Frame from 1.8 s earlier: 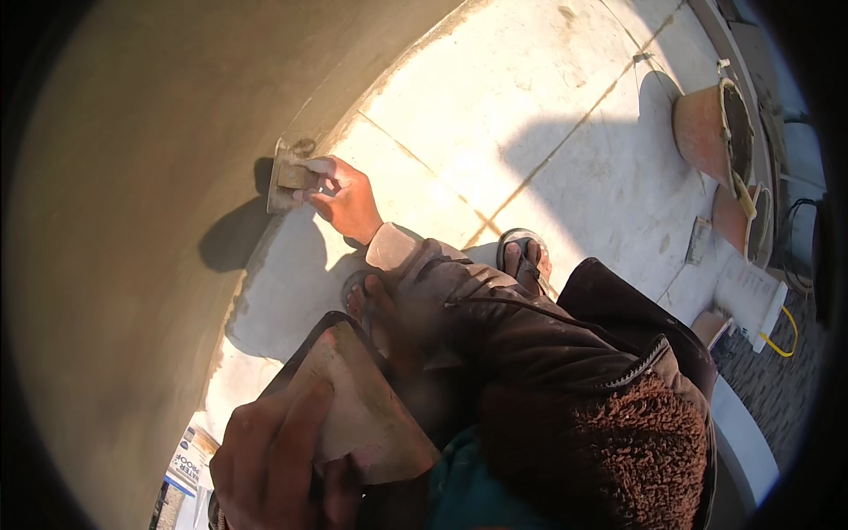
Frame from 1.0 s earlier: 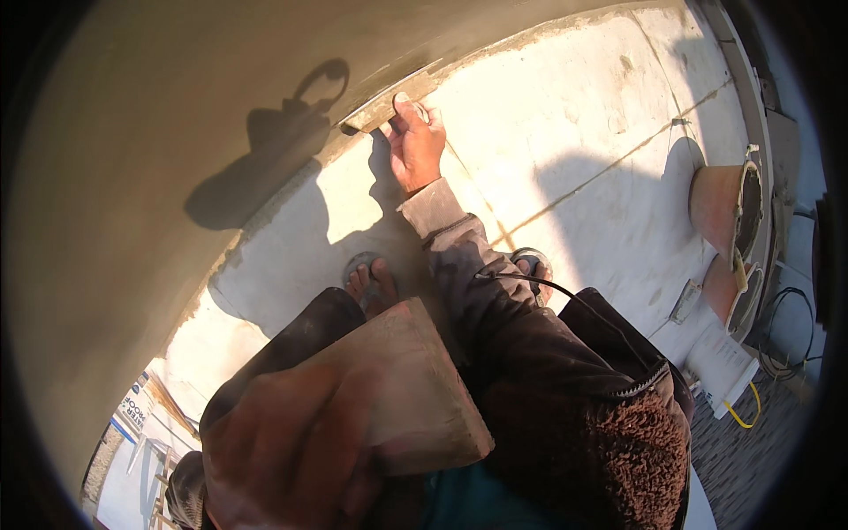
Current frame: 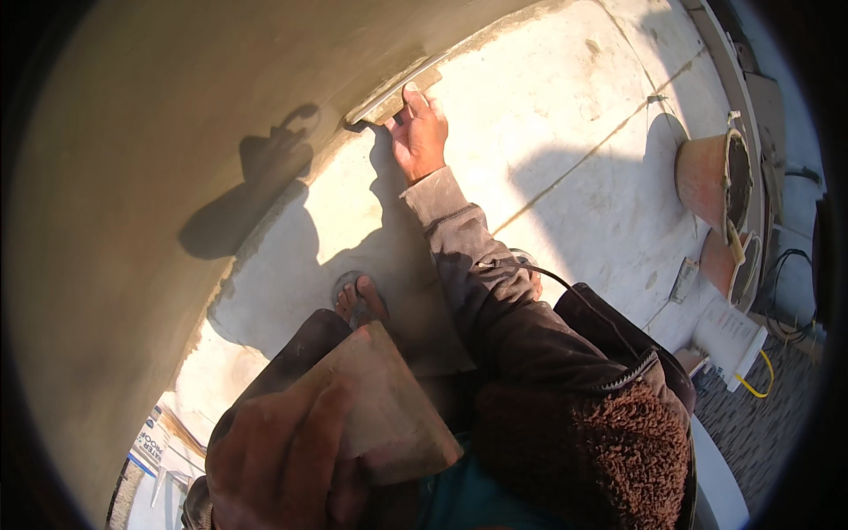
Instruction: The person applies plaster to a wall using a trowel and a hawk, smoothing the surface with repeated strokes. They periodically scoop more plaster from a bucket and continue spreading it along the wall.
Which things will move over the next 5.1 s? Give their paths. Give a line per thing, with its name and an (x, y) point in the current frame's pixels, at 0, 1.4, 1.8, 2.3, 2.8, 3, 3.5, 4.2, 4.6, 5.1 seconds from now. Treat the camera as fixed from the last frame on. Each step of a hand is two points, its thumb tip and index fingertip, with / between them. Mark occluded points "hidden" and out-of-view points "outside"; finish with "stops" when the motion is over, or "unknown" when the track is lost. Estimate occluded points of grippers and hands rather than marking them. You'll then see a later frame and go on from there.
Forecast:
steel trowel with wooden handle: (394, 93) (501, 9) (372, 78) (454, 69) outside outside (444, 13) (481, 37) (376, 91) (500, 20)
pink rectangular plaster hawk: hidden (340, 396) (345, 408) (354, 410) (348, 400) (351, 399) (335, 404) (365, 418) (371, 414) (359, 417)
right hand: (410, 87)/(413, 81) (495, 23)/(512, 5) (374, 106)/(393, 81) (478, 69)/(473, 57) outside outside (443, 38)/(466, 8) (476, 48)/(496, 31) (383, 114)/(398, 85) (500, 31)/(513, 19)

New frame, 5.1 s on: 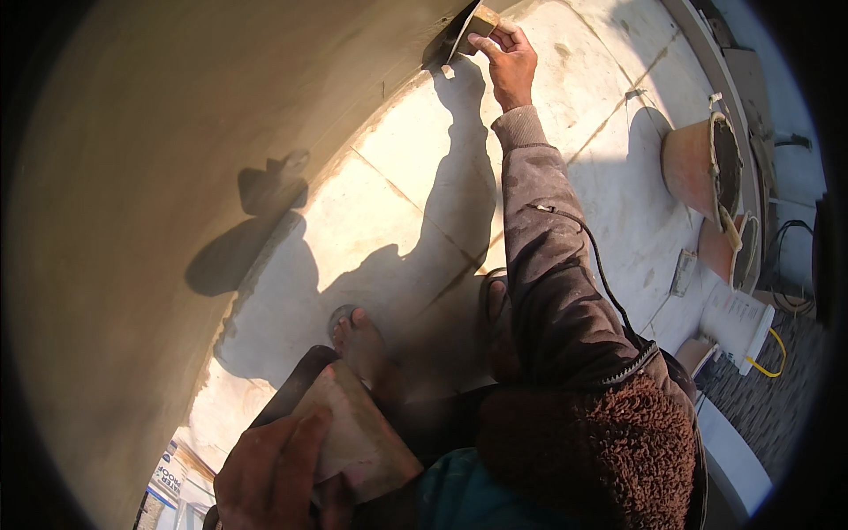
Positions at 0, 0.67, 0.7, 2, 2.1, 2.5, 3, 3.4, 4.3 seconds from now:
steel trowel with wooden handle: (473, 25) (373, 103) (368, 107) (477, 19) (465, 23) (331, 136) (298, 221) (416, 111) (470, 100)
pink rectangular plaster hawk: (355, 435) (353, 436) (355, 437) (363, 435) (365, 435) (372, 430) (373, 438) (374, 432) (390, 419)
left hand: (336, 471)/(318, 407) (335, 474)/(319, 416) (334, 474)/(320, 418) (329, 471)/(329, 410) (331, 470)/(331, 409) (344, 467)/(342, 409) (351, 476)/(342, 425) (346, 468)/(346, 415) (363, 460)/(361, 387)
right hand: (474, 37)/(485, 24) (378, 122)/(392, 103) (372, 127)/(386, 108) (483, 29)/(496, 15) (475, 31)/(480, 18) (342, 157)/(350, 126) (310, 245)/(312, 213) (435, 110)/(432, 102) (494, 106)/(481, 88)

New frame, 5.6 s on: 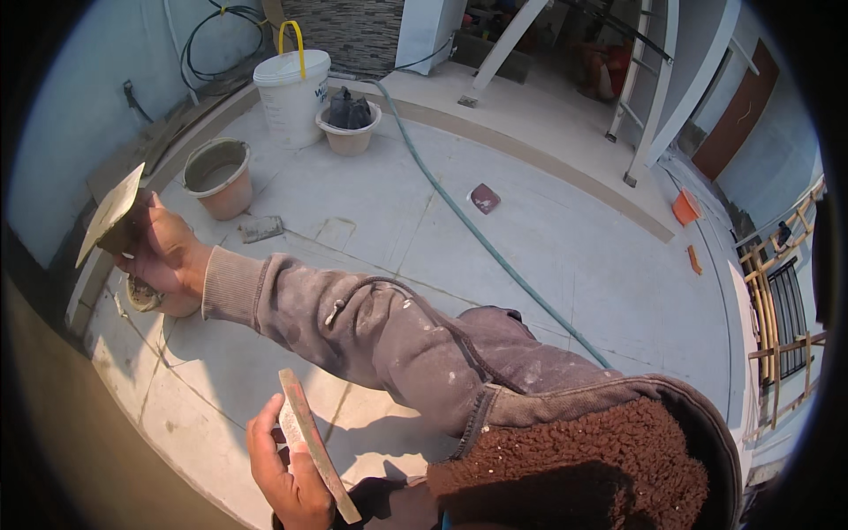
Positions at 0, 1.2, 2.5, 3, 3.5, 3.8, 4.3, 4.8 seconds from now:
steel trowel with wooden handle: (114, 216) (249, 249) (253, 185) (263, 153) (235, 158) (242, 165) (244, 177) (253, 171)
pink rectangular plaster hawk: (317, 445) (226, 279) (239, 296) (255, 288) (227, 302) stops
left hand: (298, 445)/(283, 399) (208, 305)/(201, 275) (223, 321)/(225, 285) (237, 317)/(236, 282) (213, 292)/(196, 261) (248, 269)/(208, 235) (249, 277)/(201, 253) (258, 280)/(206, 252)
right hand: (128, 205)/(120, 193) (251, 252)/(224, 230) (246, 169)/(230, 149) (268, 119)/(252, 123) (262, 143)/(245, 151) (268, 147)/(245, 162) (262, 149)/(242, 162) (269, 144)/(258, 148)

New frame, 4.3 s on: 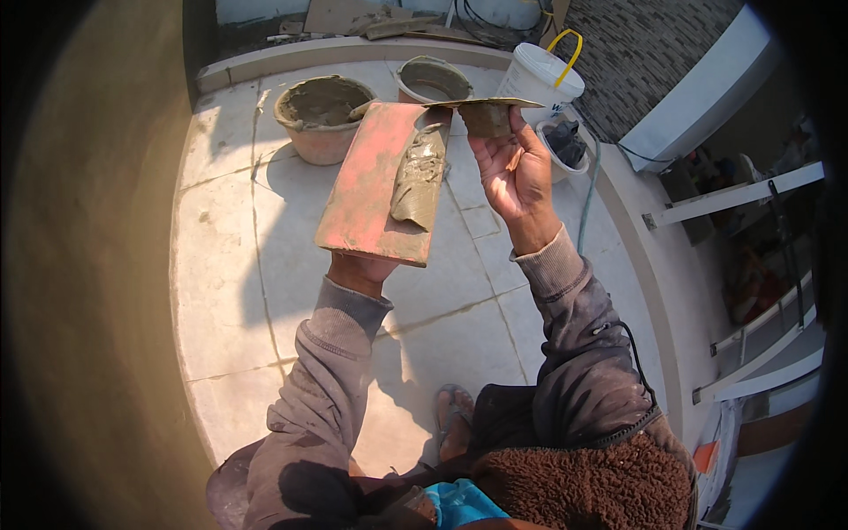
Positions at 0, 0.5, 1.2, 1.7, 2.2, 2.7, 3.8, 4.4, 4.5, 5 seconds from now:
steel trowel with wooden handle: (485, 110) (493, 113) (535, 96) (555, 119) (528, 146) (513, 153) (476, 207) (433, 209) (430, 212) (426, 224)
pink rectangular plaster hawk: (387, 183) (391, 185) (375, 176) (390, 182) (390, 169) (404, 173) (301, 163) (307, 157) (305, 158) (288, 158)
left hand: (429, 183)/(407, 126) (429, 192)/(409, 130) (391, 183)/(376, 147) (376, 190)/(389, 164) (416, 184)/(394, 149) (365, 167)/(380, 146) (265, 161)/(276, 138) (282, 157)/(269, 135) (288, 157)/(267, 137) (280, 163)/(239, 149)
right hand: (520, 106)/(492, 98) (527, 107)/(511, 102) (552, 96)/(548, 95) (566, 109)/(517, 87) (539, 134)/(498, 113) (526, 143)/(495, 122) (508, 177)/(465, 158) (462, 170)/(444, 152) (461, 172)/(444, 155) (457, 183)/(437, 166)

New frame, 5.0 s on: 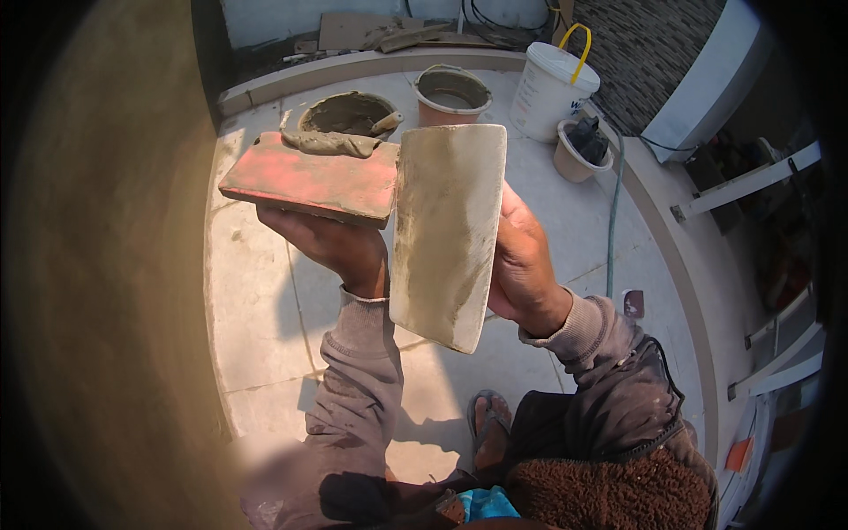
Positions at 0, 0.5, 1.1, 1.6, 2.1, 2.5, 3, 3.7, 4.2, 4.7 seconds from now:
steel trowel with wooden handle: (448, 232) (486, 215) (473, 206) (533, 183) (451, 181) (489, 180) (444, 249) (353, 211) (227, 299) (258, 395)
pink rectangular plaster hawk: (311, 178) (295, 178) (334, 221) (388, 195) (281, 216) (395, 202) (213, 290) (149, 383) hidden (366, 364)
left hand: (303, 183)/(264, 171) (298, 184)/(241, 171) (342, 201)/(309, 177) (369, 217)/(357, 177) (298, 255)/(241, 205) (380, 207)/(357, 156) (210, 424)/(137, 351) (125, 423)/(97, 358) unknown
right hand: (474, 190)/(455, 175) (504, 184)/(462, 182) (500, 171)/(461, 151) (563, 156)/(517, 137) (465, 153)/(433, 140) (494, 151)/(466, 136) (436, 188)/(398, 185) (348, 175)/(297, 181) (212, 241)/(173, 260) (254, 388)/(238, 387)

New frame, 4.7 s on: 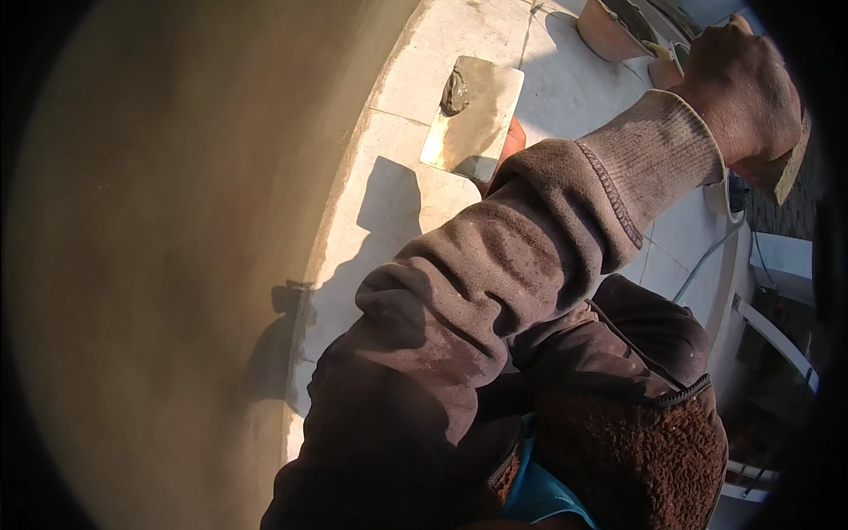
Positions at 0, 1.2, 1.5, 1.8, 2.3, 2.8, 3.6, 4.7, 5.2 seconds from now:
steel trowel with wooden handle: (473, 117) (377, 174) (371, 157) (430, 123) (446, 54) (440, 39) (410, 89) (368, 180) (407, 140)
pink rectangular plaster hawk: (782, 166) (461, 306) (464, 306) (477, 301) (480, 321) (495, 328) (493, 317) (496, 295) (499, 285)
left hand: (768, 124)/(752, 85) (455, 334)/(449, 286) (456, 336)/(455, 292) (469, 335)/(472, 288) (476, 358)/(474, 308) (497, 367)/(492, 317) (487, 358)/(492, 309) (496, 326)/(499, 279) (500, 316)/(502, 272)
right hand: (477, 109)/(455, 96) (381, 163)/(390, 157) (376, 149)/(386, 148) (434, 122)/(440, 114) (447, 64)/(453, 49) (448, 39)/(446, 30) (414, 103)/(416, 88) (375, 197)/(377, 178) (412, 139)/(411, 138)

